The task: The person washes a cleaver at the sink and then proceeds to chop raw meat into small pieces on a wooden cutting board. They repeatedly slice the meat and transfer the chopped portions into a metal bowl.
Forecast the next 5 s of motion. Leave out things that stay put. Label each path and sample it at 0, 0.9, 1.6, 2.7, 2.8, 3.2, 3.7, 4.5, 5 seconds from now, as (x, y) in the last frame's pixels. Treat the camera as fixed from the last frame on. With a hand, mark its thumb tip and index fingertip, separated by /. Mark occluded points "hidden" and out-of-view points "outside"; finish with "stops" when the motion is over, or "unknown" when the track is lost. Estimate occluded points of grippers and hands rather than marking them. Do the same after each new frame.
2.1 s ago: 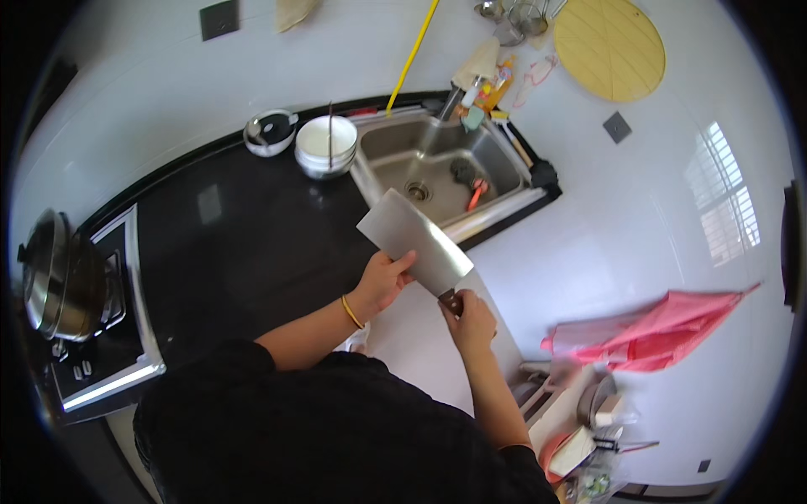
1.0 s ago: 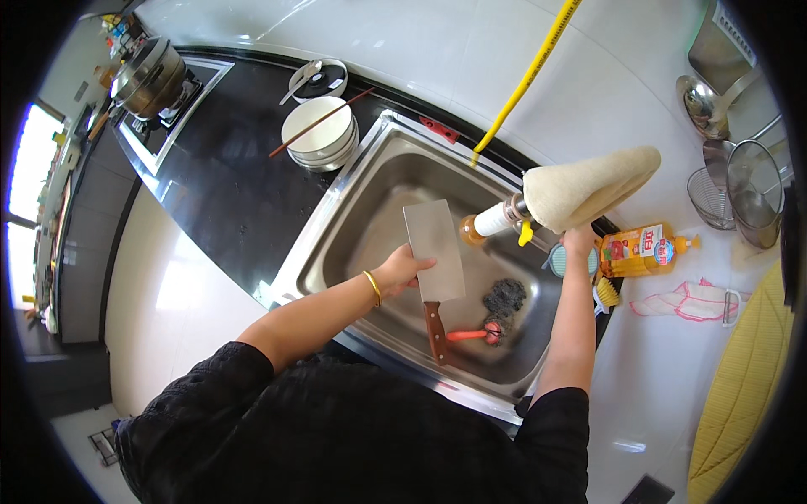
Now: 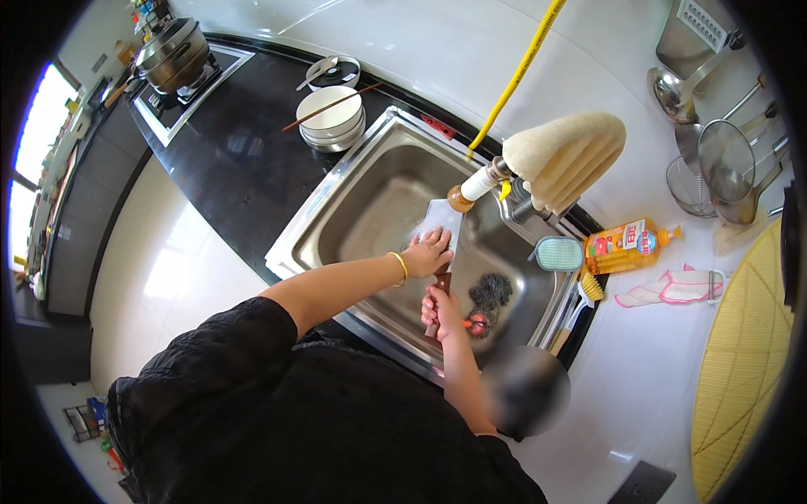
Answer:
cleaver with brown wooden handle: (440, 246) (542, 274) (464, 286) (361, 219) (299, 176) (132, 102) (72, 115) (79, 135) (64, 165)
left hand: (448, 253)/(445, 239) (433, 226)/(433, 228) (387, 295)/(393, 257) (176, 322)/(183, 317) (160, 324)/(167, 321) (122, 302)/(126, 297) (89, 305)/(91, 309) (65, 226)/(65, 226) (63, 214)/(64, 215)
right hand: (430, 289)/(429, 290) (505, 307)/(506, 312) (472, 327)/(462, 331) (331, 259)/(357, 269) (282, 220)/(304, 228) (137, 131)/(146, 138) (78, 126)/(82, 132) (80, 140)/(84, 143) (67, 163)/(69, 164)

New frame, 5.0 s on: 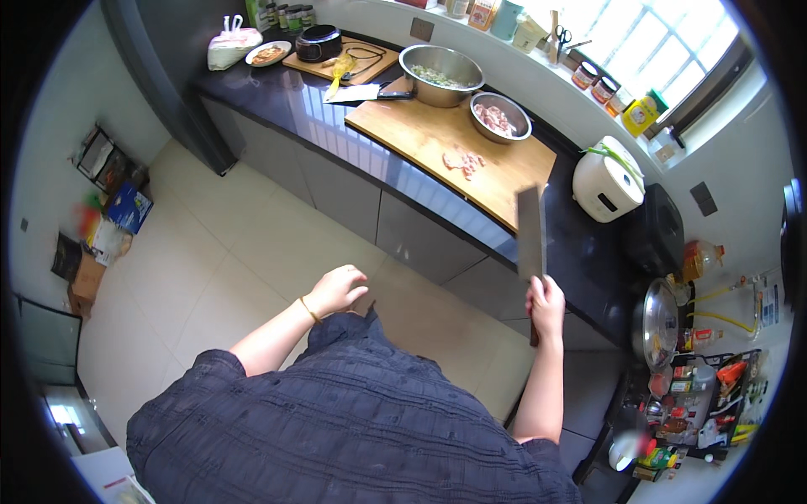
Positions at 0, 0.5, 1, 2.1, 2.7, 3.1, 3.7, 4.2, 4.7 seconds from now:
cleaver with brown wooden handle: (531, 242) (464, 172) (458, 167) (463, 173) (471, 166) (456, 171) stops
left hand: (366, 290)/(364, 281) (435, 172)/(443, 168) (435, 183)/(447, 176) (451, 164)/(441, 168) (443, 165)/(438, 171) (434, 164)/(438, 158) (432, 169)/(438, 166) stops
right hand: (535, 280)/(531, 292) (471, 199)/(477, 206) (465, 187)/(468, 190) (473, 196)/(474, 204) (469, 186)/(468, 194) (461, 194)/(463, 201) (459, 194)/(462, 200) (455, 191)/(458, 195) (460, 195)/(464, 200)

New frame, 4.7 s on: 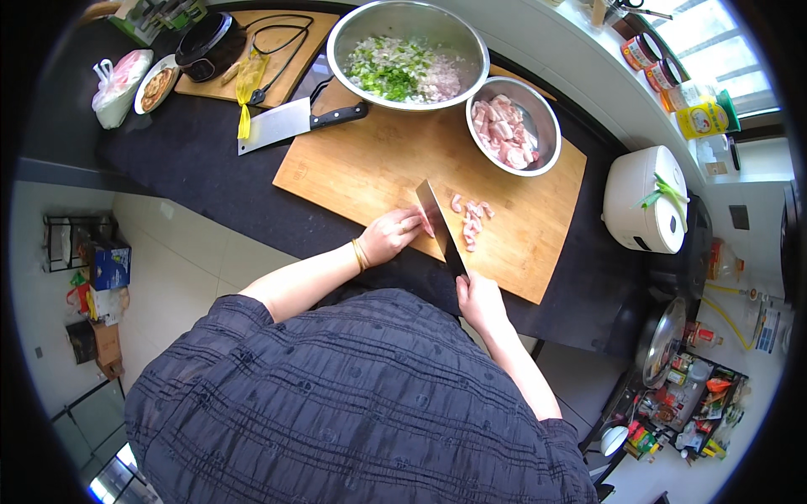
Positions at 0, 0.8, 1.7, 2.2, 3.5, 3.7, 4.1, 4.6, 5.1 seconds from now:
cleaver with brown wooden handle: (444, 234) (443, 235) (446, 233) (441, 239) (437, 225) (433, 229) (424, 201) (477, 224) (514, 236)
small strip of raw pork: (425, 224) (423, 211) (424, 221) (421, 222) (421, 223) (414, 215) (424, 216) (486, 264) (486, 264)
left hand: (412, 235)/(423, 226) (412, 236)/(425, 225) (412, 235)/(424, 225) (411, 235)/(423, 225) (408, 213)/(405, 209) (411, 209)/(406, 207) (415, 211)/(411, 207) (449, 220)/(446, 204) (446, 226)/(473, 210)
right hand: (459, 279)/(465, 280) (460, 278)/(465, 280) (463, 277)/(467, 280) (456, 282)/(461, 284) (452, 269)/(457, 270) (450, 272)/(456, 272) (438, 242)/(443, 240) (473, 267)/(474, 270) (507, 274)/(502, 283)

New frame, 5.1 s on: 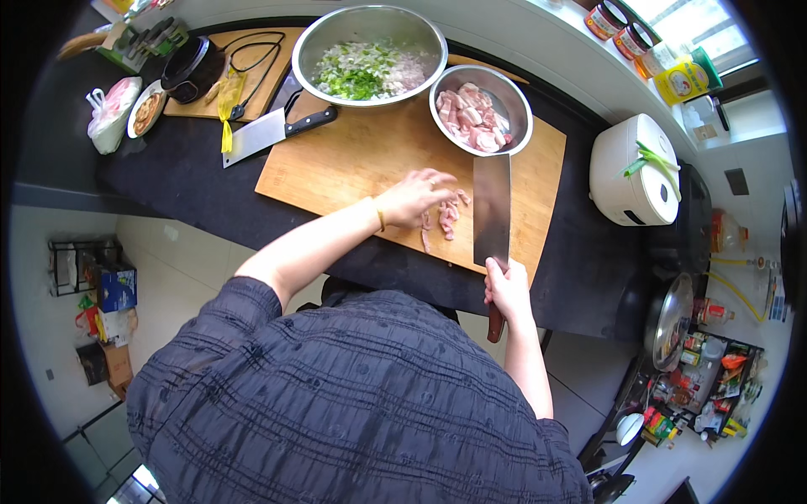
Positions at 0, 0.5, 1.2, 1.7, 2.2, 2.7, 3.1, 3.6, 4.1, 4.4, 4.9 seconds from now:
cleaver with brown wooden handle: (492, 220) (508, 234) (513, 236) (500, 241) (498, 242) (489, 237) (486, 235) (494, 240) (502, 245) (505, 256) (443, 242)
small strip of raw pork: (425, 232) (425, 232) (425, 232) (425, 232) (425, 232) (425, 232) (425, 232) (448, 239) hidden hidden hidden
pile of chopped pork bits: (450, 213) (458, 214) (456, 217) (444, 220) (436, 217) (418, 210) (422, 219) (434, 216) (440, 197) stops
chunk of raw pork belly: hidden hidden hidden hidden hidden hidden hidden hidden (458, 113) (478, 105) (388, 178)
left hand: (424, 217)/(449, 199) (455, 226)/(462, 215) (452, 227)/(458, 218) (424, 239)/(452, 218) (452, 223)/(448, 215) (420, 189)/(413, 189) (416, 234)/(429, 207) (447, 231)/(448, 211) (461, 141)/(467, 130) (474, 115)/(475, 112) (397, 170)/(390, 171)
right hand: (488, 260)/(485, 270) (499, 270)/(497, 283) (504, 271)/(502, 283) (494, 274)/(494, 287) (492, 276)/(490, 288) (486, 274)/(486, 287) (485, 273)/(483, 286) unknown

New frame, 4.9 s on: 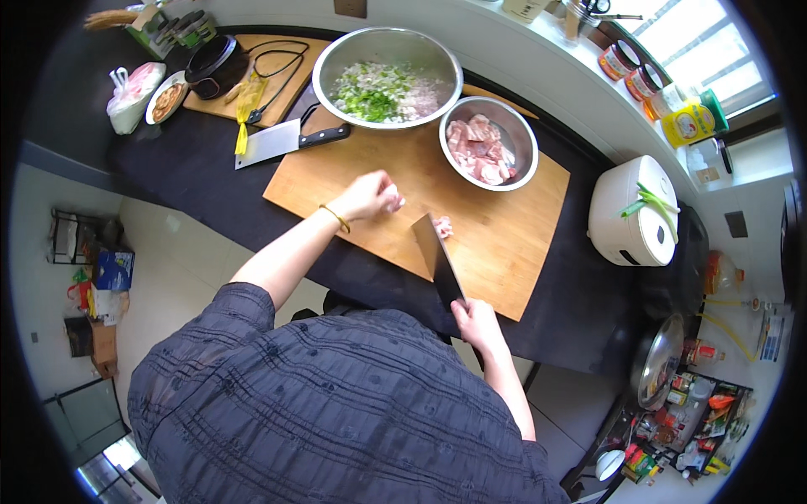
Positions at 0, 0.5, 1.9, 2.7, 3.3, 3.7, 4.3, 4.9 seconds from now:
cleaver with brown wooden handle: (440, 267) (461, 247) (422, 228) (428, 223) (437, 242) (436, 243) (436, 248) (434, 238)
chunk of raw pork belly: (393, 200) (419, 244) (410, 241) stops
left hand: (402, 193)/(396, 194) (420, 225)/(416, 229) (405, 247)/(409, 236) stops
right hand: (456, 304)/(457, 309) (465, 281)/(464, 297) (441, 261)/(448, 264) (440, 253)/(445, 254) (454, 279)/(461, 280) stops

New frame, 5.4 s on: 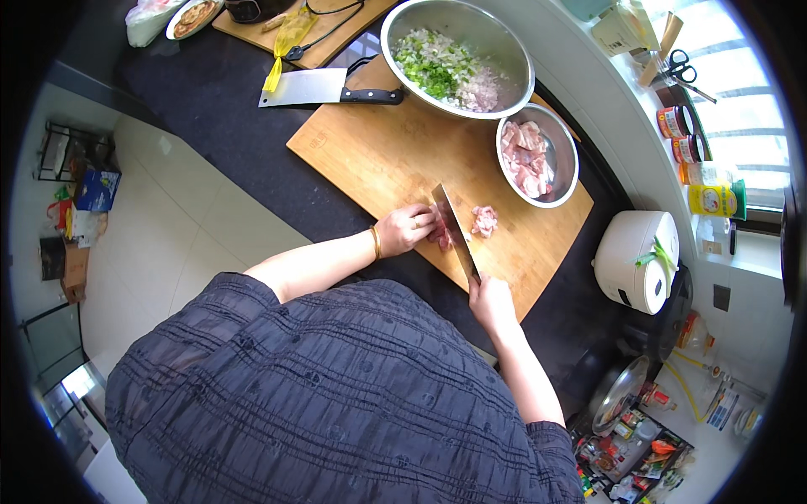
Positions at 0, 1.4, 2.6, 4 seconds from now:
cleaver with brown wooden handle: (458, 239) (457, 237) (458, 242) (476, 222)
right hand: (470, 278)/(475, 284) (471, 276)/(476, 280) (473, 281)/(479, 286) (470, 259)/(476, 263)

